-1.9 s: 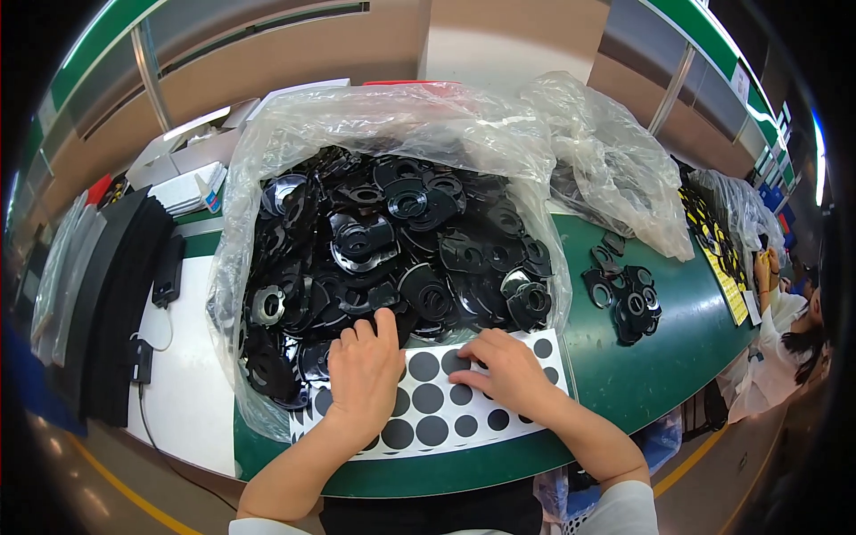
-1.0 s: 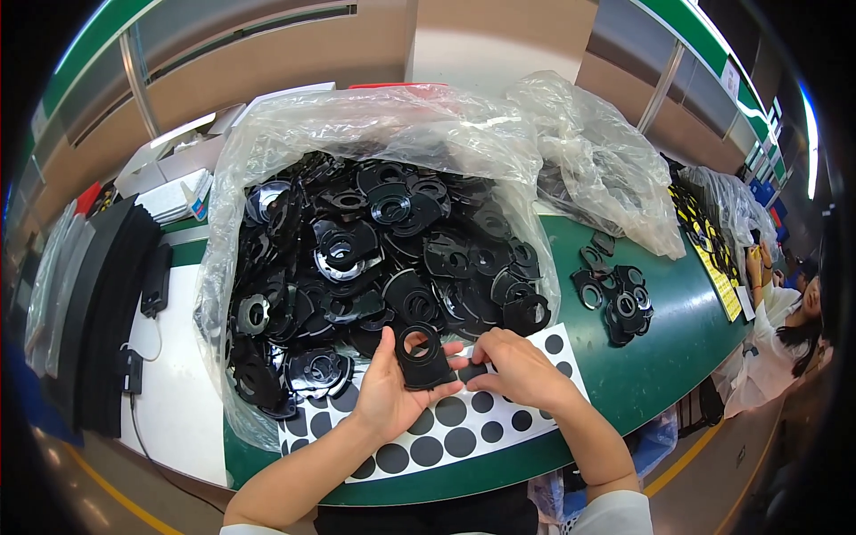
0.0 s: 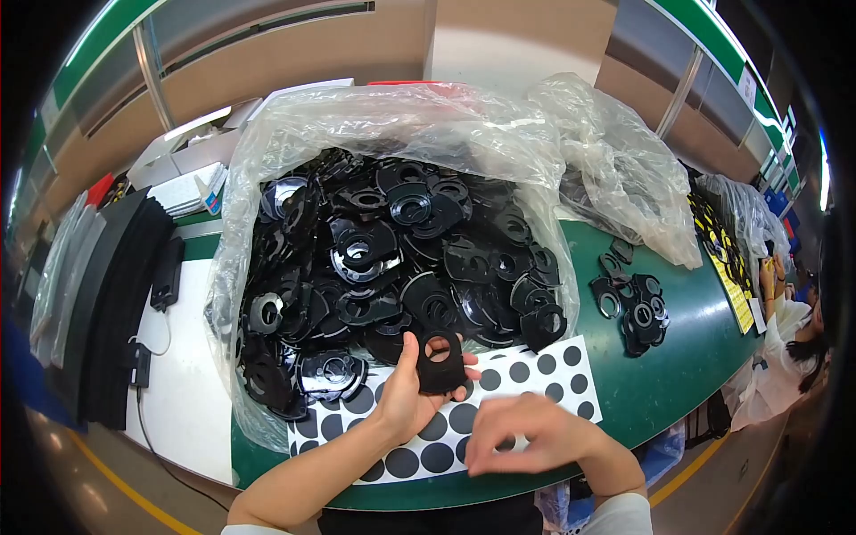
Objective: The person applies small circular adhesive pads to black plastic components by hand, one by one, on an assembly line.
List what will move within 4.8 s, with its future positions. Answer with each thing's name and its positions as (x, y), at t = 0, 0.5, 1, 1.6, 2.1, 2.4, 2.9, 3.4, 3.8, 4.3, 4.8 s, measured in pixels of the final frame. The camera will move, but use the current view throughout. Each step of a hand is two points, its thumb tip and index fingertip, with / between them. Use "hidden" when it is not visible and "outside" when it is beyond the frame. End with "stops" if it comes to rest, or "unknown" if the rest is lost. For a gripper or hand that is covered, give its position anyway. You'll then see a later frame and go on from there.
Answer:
black plastic plate with round hole: (440, 362) (448, 370) (448, 370) (447, 370) (446, 370) (447, 369) (453, 373) (467, 385) (461, 383) (458, 378) (531, 312)
left hand: (402, 331)/(458, 341) (411, 333)/(467, 361) (413, 333)/(466, 363) (411, 333)/(465, 365) (448, 360)/(462, 362) (446, 360)/(461, 358) (457, 365)/(463, 343) (433, 351)/(471, 341) (420, 334)/(473, 343) (416, 329)/(475, 348) (456, 360)/(467, 323)
right hand: (482, 457)/(484, 451) (473, 361)/(490, 350) (472, 362)/(493, 351) (471, 362)/(491, 358) (471, 362)/(488, 360) (474, 366)/(485, 359) (479, 358)/(469, 343) (474, 360)/(497, 366) (480, 380)/(499, 367) (487, 363)/(486, 362) (557, 305)/(555, 292)

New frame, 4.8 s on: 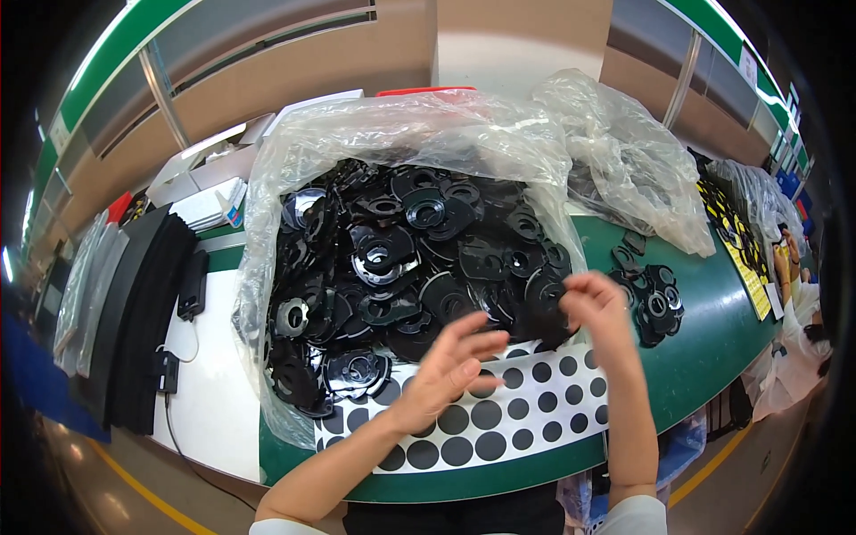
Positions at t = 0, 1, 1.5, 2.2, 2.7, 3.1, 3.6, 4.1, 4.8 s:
black plastic plate with round hole: (388, 310) (430, 353) (465, 359) (472, 353) (476, 364) stops
left hand: (472, 354)/(483, 320) (419, 328)/(426, 350) (430, 336)/(474, 343) (436, 332)/(484, 335) (442, 337)/(493, 350) (442, 336)/(489, 353) (442, 336)/(486, 355) (463, 344)/(485, 354) (479, 361)/(487, 350)
right hand: (570, 300)/(567, 287) (495, 429)/(494, 405) (497, 433)/(491, 396) (497, 452)/(492, 439) (498, 355)/(515, 342) (496, 355)/(517, 345) (496, 354)/(514, 347) (495, 358)/(517, 350) (507, 349)/(505, 330)

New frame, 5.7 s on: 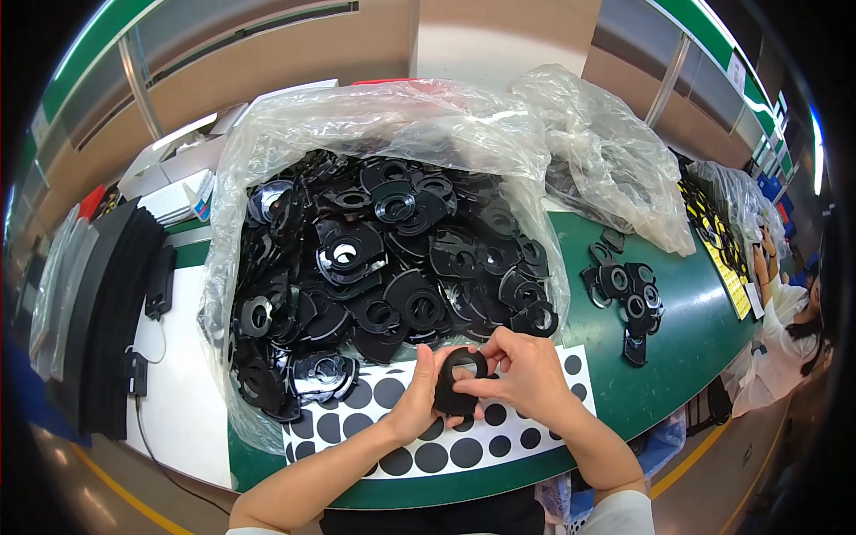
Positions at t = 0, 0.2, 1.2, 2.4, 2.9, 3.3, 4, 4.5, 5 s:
black plastic plate with round hole: (416, 302) (416, 302) hidden (437, 358) (441, 357) (445, 363) stops
left hand: (415, 343)/(477, 355) (417, 340)/(478, 357) (390, 328)/(381, 316) (399, 322)/(464, 335) (403, 322)/(465, 336) (407, 326)/(464, 350) (398, 327)/(456, 354) (392, 328)/(454, 350) (402, 330)/(458, 354)
right hand: (468, 374)/(494, 358) (481, 362)/(486, 354) (528, 335)/(540, 299) (474, 464)/(466, 436) (484, 472)/(477, 460) (483, 363)/(493, 348) (493, 345)/(513, 327) (489, 346)/(511, 324) (465, 355)/(487, 340)

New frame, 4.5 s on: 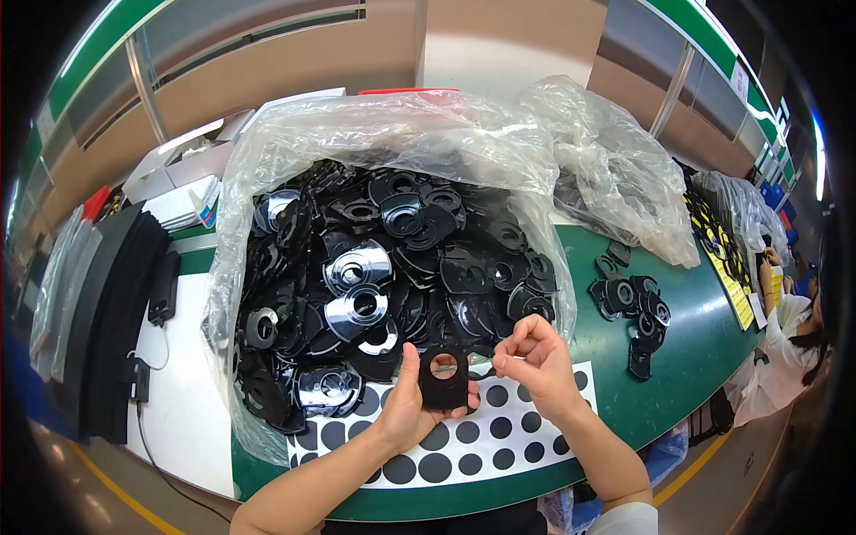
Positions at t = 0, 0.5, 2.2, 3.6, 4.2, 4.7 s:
black plastic plate with round hole: (443, 377) (447, 378) (448, 380) (454, 382) (461, 391) (454, 391)
left hand: (399, 342)/(460, 365) (409, 344)/(464, 368) (438, 355)/(465, 371) (459, 376)/(467, 359) (420, 356)/(469, 349) (413, 341)/(473, 357)
right hand: (496, 361)/(518, 339) (472, 370)/(494, 355) (471, 369)/(493, 363) (480, 362)/(471, 351) (459, 375)/(497, 372) (479, 368)/(487, 368)

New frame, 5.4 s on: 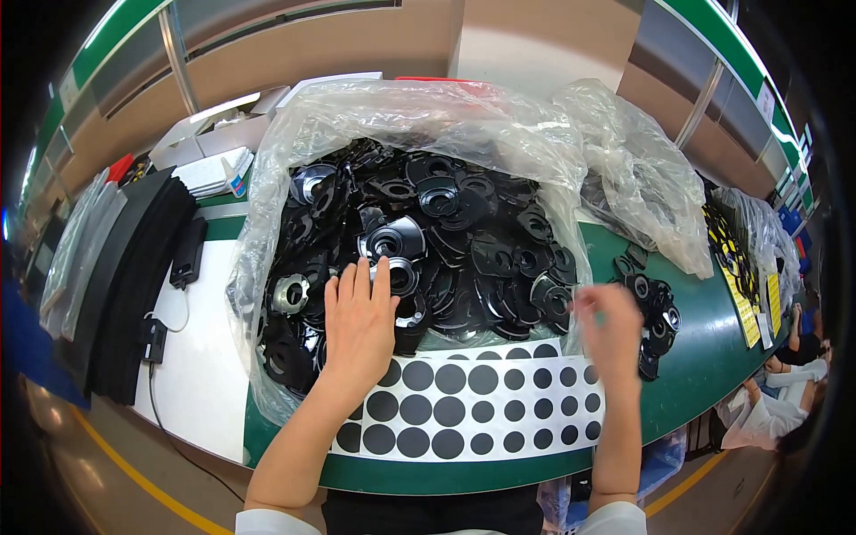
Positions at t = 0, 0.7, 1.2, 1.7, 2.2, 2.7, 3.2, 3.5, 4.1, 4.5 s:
black plastic plate with round hole: (391, 280) (467, 337) (464, 340) (473, 340) (475, 351) (475, 352) (475, 352) (475, 354) (472, 354) (483, 362)
left hand: (396, 297)/(387, 258) (463, 326)/(472, 333) (431, 315)/(473, 331) (440, 315)/(489, 322) (443, 320)/(491, 345) (444, 320)/(490, 344) (444, 319)/(490, 344) (469, 333)/(493, 345) (478, 347)/(488, 342) (491, 354)/(494, 337)
right hand: (587, 319)/(590, 302) (489, 429)/(487, 400) (487, 429)/(487, 395) (498, 439)/(484, 429) (501, 347)/(512, 336) (498, 344)/(511, 336) (496, 345)/(509, 338) (492, 351)/(510, 342) (506, 350)/(504, 330) (509, 339)/(505, 331)

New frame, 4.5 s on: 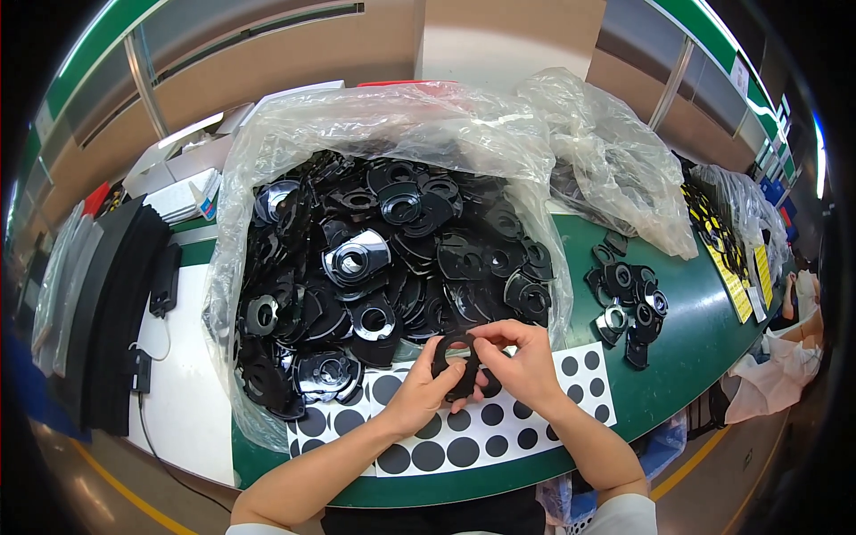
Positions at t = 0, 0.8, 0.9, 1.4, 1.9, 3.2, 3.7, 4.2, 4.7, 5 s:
left hand: (460, 360)/(464, 342) (421, 336)/(475, 345) (415, 330)/(474, 346) (413, 329)/(471, 342) (428, 338)/(469, 335) stops
right hand: (477, 343)/(473, 335) (471, 380)/(500, 360) (479, 378)/(500, 359) (484, 342)/(483, 341) (463, 349)/(456, 349) (458, 351)/(452, 351) (456, 348)/(453, 351) (454, 349)/(451, 350) (457, 357)/(452, 352) (453, 363)/(448, 350)

